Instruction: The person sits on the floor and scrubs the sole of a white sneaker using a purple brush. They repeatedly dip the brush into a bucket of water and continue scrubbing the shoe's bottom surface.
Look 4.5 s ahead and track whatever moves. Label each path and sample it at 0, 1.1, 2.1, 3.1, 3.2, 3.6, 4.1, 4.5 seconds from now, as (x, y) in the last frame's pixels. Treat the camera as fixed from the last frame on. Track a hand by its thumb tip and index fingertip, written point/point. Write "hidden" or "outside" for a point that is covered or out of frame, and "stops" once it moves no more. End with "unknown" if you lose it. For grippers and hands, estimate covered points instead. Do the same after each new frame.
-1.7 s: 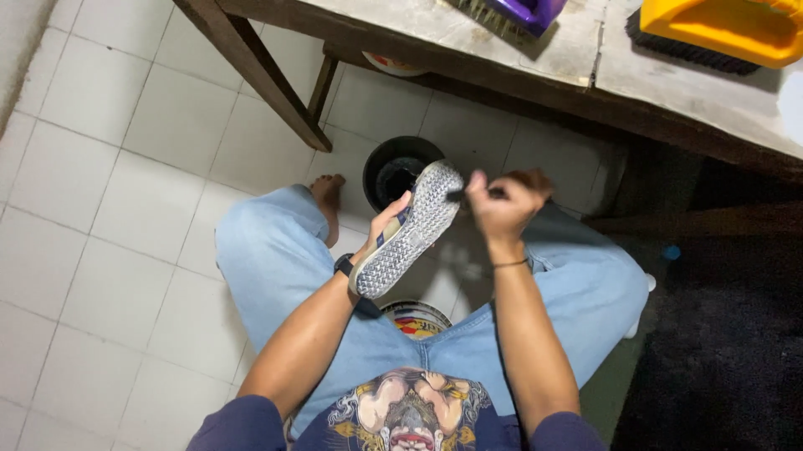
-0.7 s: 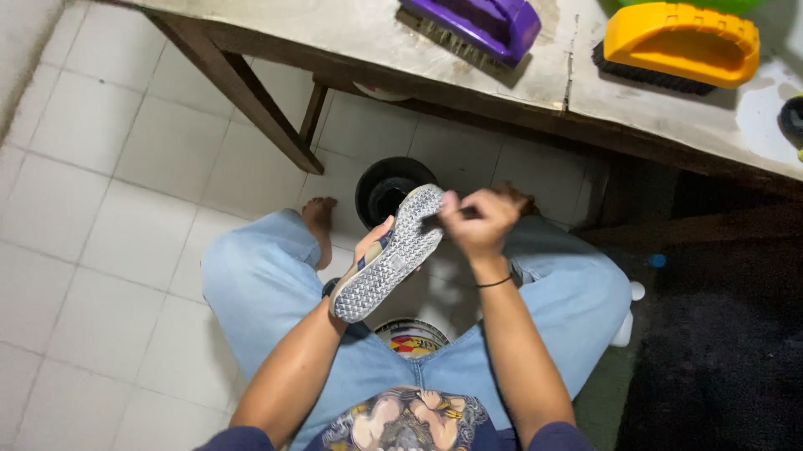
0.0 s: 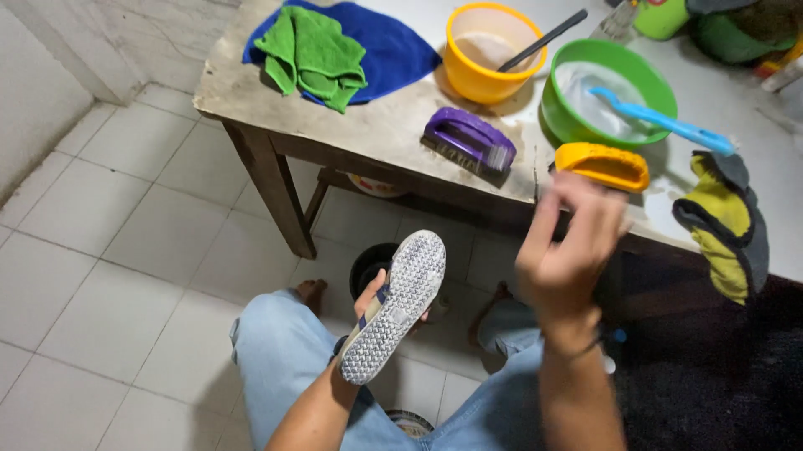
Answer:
white sneaker with navy stripes: (394, 307) (392, 294) (390, 302) (407, 316) (403, 318) (411, 316) (413, 317) (406, 312)
small black toothbrush-style brush: (561, 222) hidden (461, 256) (463, 272) (435, 294) (460, 270) (461, 270) (451, 279)
left hand: (381, 267)/(427, 283) (381, 258)/(426, 272) (382, 266)/(422, 284) (413, 279)/(427, 292) (413, 279)/(427, 293) (421, 283)/(426, 292) (423, 284)/(426, 296) (416, 276)/(425, 290)

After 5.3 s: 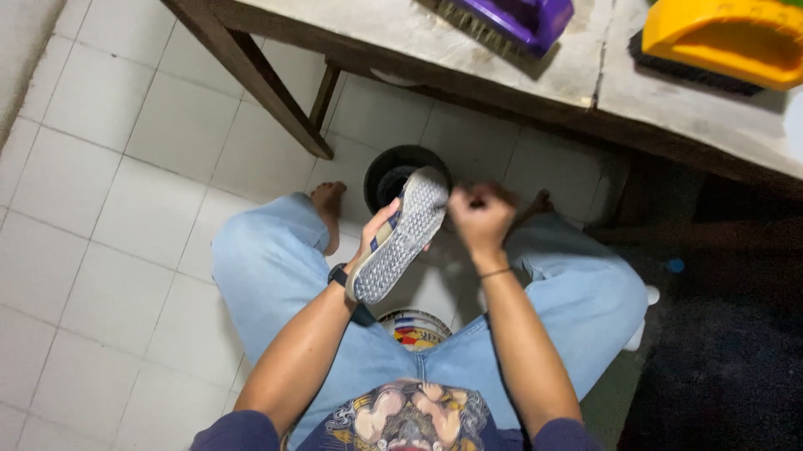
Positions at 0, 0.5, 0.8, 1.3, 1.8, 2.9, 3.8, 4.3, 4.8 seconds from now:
white sneaker with navy stripes: (399, 236) (397, 230) (394, 229) (397, 233) (401, 227) (399, 221) (395, 217) stops
small black toothbrush-style brush: (468, 205) (443, 224) (441, 222) (426, 236) (451, 209) (414, 255) (417, 253) (435, 227) (435, 232)
left hand: (398, 195)/(429, 214) (392, 190)/(417, 199) (394, 192)/(413, 201) (405, 194)/(420, 208) (401, 186)/(419, 200) (400, 182)/(417, 193) (391, 180)/(409, 191) (380, 177)/(403, 191) (375, 183)/(401, 196)
right hand: (455, 193)/(463, 205) (433, 203)/(450, 219) (432, 210)/(445, 219) (425, 210)/(437, 225) (439, 197)/(447, 212) (404, 227)/(422, 242) (401, 230)/(421, 245) (423, 212)/(437, 227) (416, 219)/(431, 237)

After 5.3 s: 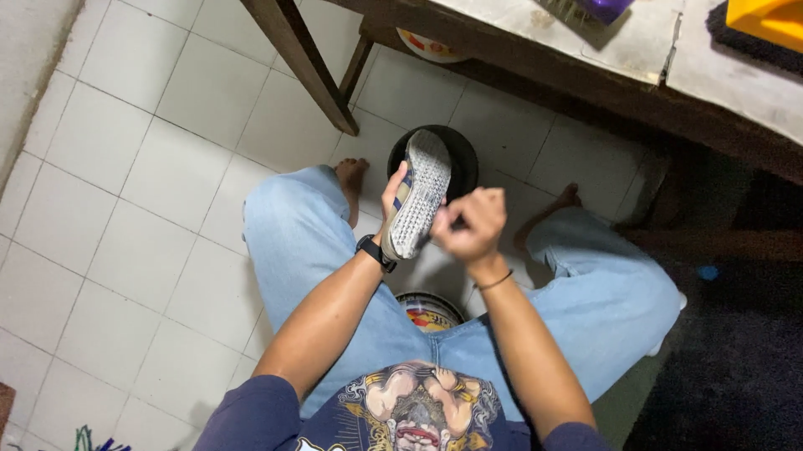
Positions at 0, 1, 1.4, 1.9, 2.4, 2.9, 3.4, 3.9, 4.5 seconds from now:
white sneaker with navy stripes: (418, 194) (425, 208) (430, 214) (438, 222) (439, 229) (437, 238) (434, 236) (432, 233) (429, 216)
small black toothbrush-style brush: (450, 225) (499, 187) (505, 188) (520, 177) (513, 186) (497, 194) (487, 199) (499, 191) (486, 191)
left hand: (408, 162)/(434, 182) (422, 168)/(452, 187) (431, 172)/(457, 189) (448, 182)/(466, 198) (460, 192)/(467, 204) (466, 209)/(473, 199) (462, 203)/(467, 202) (459, 194)/(466, 199) (444, 172)/(450, 193)
right hand: (440, 206)/(455, 223) (488, 175)/(489, 191) (497, 171)/(500, 183) (509, 170)/(511, 182) (508, 167)/(511, 184) (498, 172)/(504, 186) (495, 172)/(500, 189) (489, 178)/(495, 193) (479, 178)/(484, 194)

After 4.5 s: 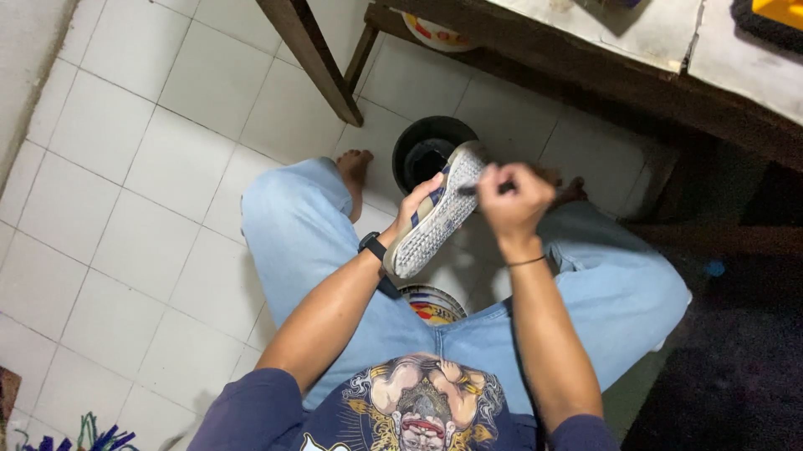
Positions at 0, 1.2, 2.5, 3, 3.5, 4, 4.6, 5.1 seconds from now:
white sneaker with navy stripes: (435, 212) (438, 204) (432, 203) (430, 201) (423, 191) (424, 189) (430, 198) (431, 203)
small black toothbrush-style brush: (493, 188) (478, 199) (464, 212) (465, 218) (445, 234) (475, 201) (477, 198) (460, 223)
left hand: (451, 167)/(457, 189) (444, 162)/(456, 177) (439, 162)/(451, 175) (435, 157)/(447, 175) (418, 156)/(439, 174) (416, 154)/(441, 170) (424, 158)/(442, 165) (430, 161)/(450, 178)
right hand: (486, 175)/(492, 191) (469, 186)/(478, 205) (457, 193)/(466, 210) (454, 200)/(465, 218) (438, 208)/(449, 225) (459, 190)/(469, 210) (466, 184)/(475, 205) (461, 190)/(469, 211)

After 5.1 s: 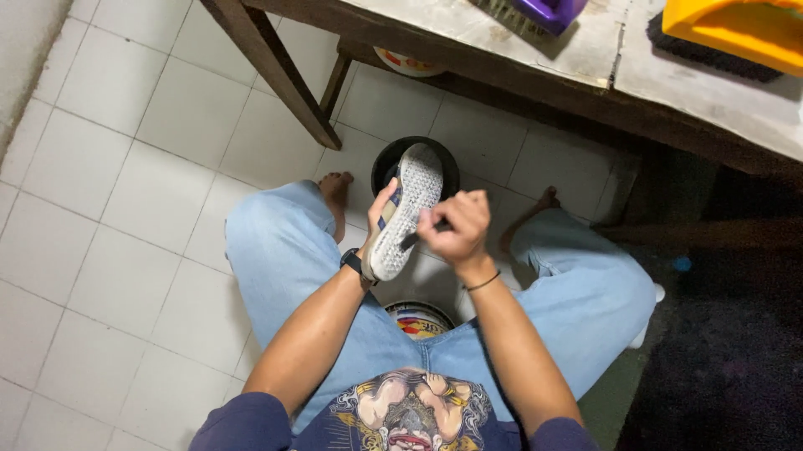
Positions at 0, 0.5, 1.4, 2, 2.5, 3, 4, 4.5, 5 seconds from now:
white sneaker with navy stripes: (404, 213) (404, 219) (412, 233) (415, 237) (416, 241) (420, 240) (411, 232) (409, 225) (408, 224)
small black toothbrush-style brush: (432, 231) (476, 196) (476, 198) (464, 205) (477, 195) (491, 185) (462, 204) (457, 200) (467, 194)
left hand: (400, 173)/(421, 188) (403, 179)/(429, 201) (421, 194)/(435, 213) (436, 195)/(438, 214) (438, 198)/(441, 211) (440, 207)/(442, 212) (431, 189)/(437, 205) (421, 184)/(430, 201) (416, 184)/(427, 202)
right hand: (430, 199)/(440, 218) (466, 182)/(470, 196) (481, 177)/(486, 190) (471, 178)/(476, 194) (475, 176)/(482, 188) (486, 170)/(487, 186) (458, 182)/(467, 199) (457, 185)/(460, 200) (455, 184)/(458, 199)

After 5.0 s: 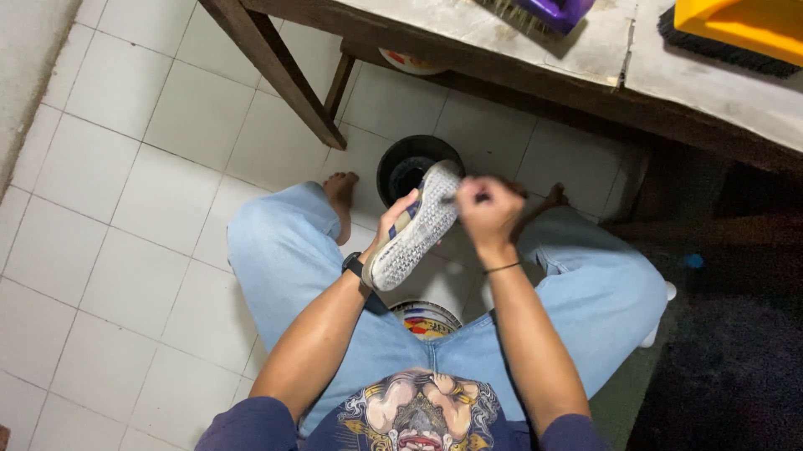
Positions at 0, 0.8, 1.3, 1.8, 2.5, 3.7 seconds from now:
white sneaker with navy stripes: (414, 228) (409, 217) (414, 221) (412, 213) stops
small black toothbrush-style brush: (474, 198) (428, 239) (456, 210) (418, 253) (438, 231) (439, 235)
left hand: (422, 188)/(434, 205) (416, 172)/(425, 188) (417, 179)/(431, 191) (417, 178)/(430, 192) (402, 178)/(422, 188) (396, 174)/(422, 188)
right hand: (461, 187)/(465, 203) (425, 211)/(436, 228) (446, 200)/(453, 217) (412, 225)/(426, 243) (427, 213)/(439, 230) (431, 215)/(443, 232)

